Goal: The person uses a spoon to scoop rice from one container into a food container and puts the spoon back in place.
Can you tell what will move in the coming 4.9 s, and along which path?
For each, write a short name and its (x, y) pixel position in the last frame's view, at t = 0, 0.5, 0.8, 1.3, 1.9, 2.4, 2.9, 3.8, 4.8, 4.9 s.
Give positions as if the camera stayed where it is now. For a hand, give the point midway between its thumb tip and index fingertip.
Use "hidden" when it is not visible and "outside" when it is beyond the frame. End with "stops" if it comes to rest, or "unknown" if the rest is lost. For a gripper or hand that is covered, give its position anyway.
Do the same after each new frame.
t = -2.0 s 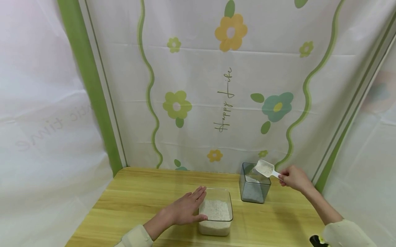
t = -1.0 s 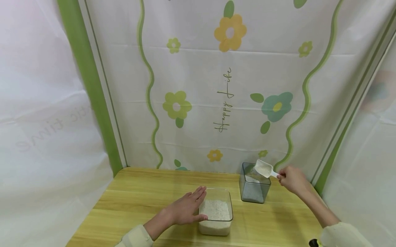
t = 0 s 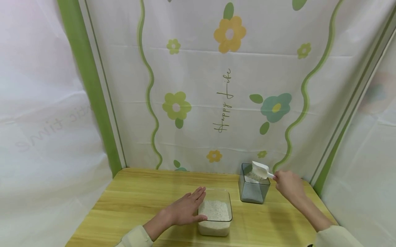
white plastic scoop: (263, 171) (263, 170) (257, 169) (229, 191) (212, 197) (212, 204) (214, 211) (214, 210) (222, 203) (223, 202)
right hand: (276, 182) (277, 182) (270, 182) (245, 195) (224, 198) (218, 202) (223, 207) (227, 211) (236, 209) (237, 209)

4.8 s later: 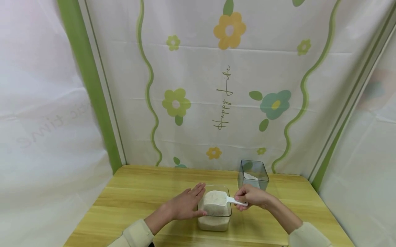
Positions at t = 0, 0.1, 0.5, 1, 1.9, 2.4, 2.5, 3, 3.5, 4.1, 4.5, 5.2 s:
white plastic scoop: (222, 199) (222, 198) (227, 194) (240, 188) (260, 177) (265, 171) (265, 171) (268, 169) stops
right hand: (235, 205) (236, 205) (242, 202) (254, 198) (273, 187) (278, 182) (279, 181) (282, 178) (281, 177) (280, 177) stops

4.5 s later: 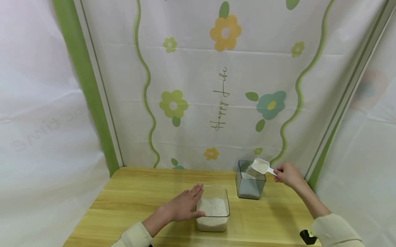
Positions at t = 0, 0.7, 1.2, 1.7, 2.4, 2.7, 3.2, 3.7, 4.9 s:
white plastic scoop: (264, 167) (263, 167) (261, 167) (259, 166) (256, 164) (245, 172) (232, 185) (221, 191) (214, 202)
right hand: (276, 177) (275, 176) (273, 175) (274, 175) (270, 172) (259, 180) (246, 191) (233, 194) (218, 195)

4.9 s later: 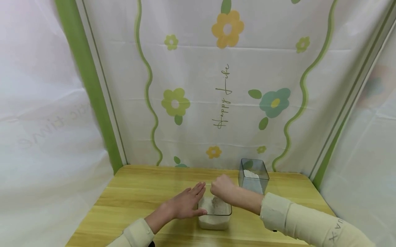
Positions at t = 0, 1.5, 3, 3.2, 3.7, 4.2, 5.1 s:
white plastic scoop: (216, 201) (220, 204) (218, 203) (217, 202) (220, 198) (225, 195) (246, 182)
right hand: (220, 194) (225, 199) (229, 203) (229, 203) (233, 201) (238, 200) (261, 189)

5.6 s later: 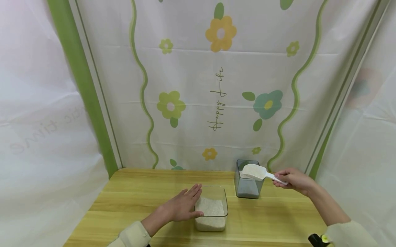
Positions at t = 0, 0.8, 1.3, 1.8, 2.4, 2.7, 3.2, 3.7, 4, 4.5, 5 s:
white plastic scoop: (259, 174) (271, 168) (269, 167) (266, 167) (260, 165) (258, 164) (248, 164) (223, 189) (214, 194) (210, 196) (207, 197)
right hand: (274, 180) (285, 173) (284, 171) (279, 171) (271, 169) (271, 169) (262, 168) (234, 189) (225, 192) (222, 194) (214, 193)

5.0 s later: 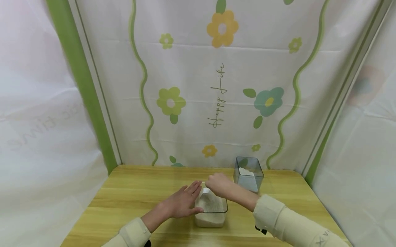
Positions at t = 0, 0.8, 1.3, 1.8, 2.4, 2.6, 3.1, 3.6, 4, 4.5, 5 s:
white plastic scoop: (207, 194) (207, 204) (211, 202) (211, 201) (216, 197) (219, 195) (226, 188) (238, 177) (253, 170) (268, 166) (271, 165)
right hand: (213, 191) (215, 200) (219, 200) (223, 200) (230, 198) (234, 198) (241, 192) (253, 183) (268, 176) (283, 173) (287, 170)

